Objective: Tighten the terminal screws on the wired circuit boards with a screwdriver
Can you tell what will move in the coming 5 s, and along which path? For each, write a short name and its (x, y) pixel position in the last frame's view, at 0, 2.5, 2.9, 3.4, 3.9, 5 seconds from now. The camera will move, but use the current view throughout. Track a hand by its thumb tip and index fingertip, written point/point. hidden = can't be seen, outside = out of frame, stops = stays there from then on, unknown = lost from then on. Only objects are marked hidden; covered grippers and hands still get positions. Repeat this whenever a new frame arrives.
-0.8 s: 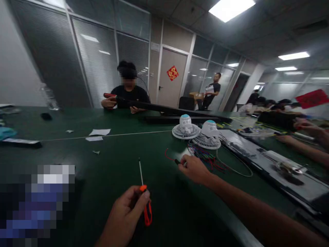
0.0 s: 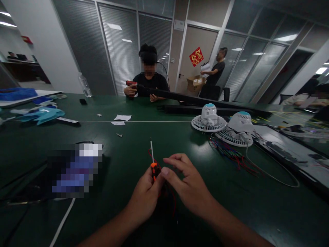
orange and black screwdriver: (155, 169) (187, 192) (190, 188) (190, 192) (190, 194) (188, 187)
small circuit board with red and blue wires: (164, 187) (154, 186) (155, 187) (158, 186) (158, 188) (154, 187)
left hand: (166, 173)/(167, 172) (156, 168)/(156, 181) (159, 168)/(159, 184) (159, 166)/(160, 183) (158, 167)/(160, 185) (155, 167)/(158, 184)
right hand: (164, 171)/(159, 165) (190, 188)/(184, 193) (194, 183)/(187, 191) (191, 190)/(182, 189) (192, 191)/(185, 196) (188, 179)/(194, 198)

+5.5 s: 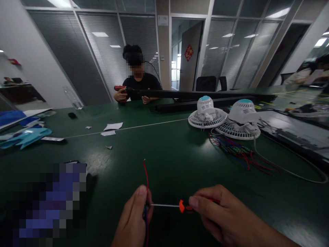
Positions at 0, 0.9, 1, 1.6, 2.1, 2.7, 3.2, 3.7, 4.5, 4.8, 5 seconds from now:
right hand: (187, 198)/(193, 223) (186, 199)/(198, 227) (186, 199)/(195, 226) (186, 196)/(194, 224) (186, 201)/(188, 222) (185, 203)/(184, 219) (190, 193)/(196, 223) (188, 195)/(190, 220) (191, 193)/(194, 225) (191, 194)/(183, 207) (190, 196)/(181, 198)

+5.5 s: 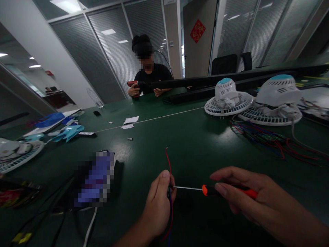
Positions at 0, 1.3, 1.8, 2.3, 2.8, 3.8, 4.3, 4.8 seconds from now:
right hand: (212, 183)/(209, 187) (213, 177)/(207, 175) (217, 173)/(205, 181) (214, 179)/(204, 176) (212, 182)/(206, 176) (212, 174)/(204, 170) (213, 175)/(207, 169) (217, 176)/(207, 170)

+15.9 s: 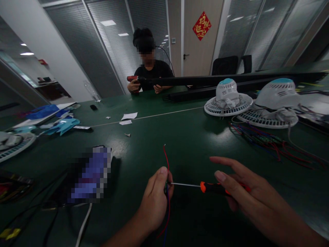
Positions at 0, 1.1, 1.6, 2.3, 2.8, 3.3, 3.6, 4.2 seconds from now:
right hand: (216, 170)/(208, 158) (221, 171)/(210, 161) (215, 175)/(209, 162) (215, 176)/(209, 162) (216, 174)/(207, 159) (215, 176)/(208, 162) (214, 176)/(209, 161) (217, 172)/(207, 159)

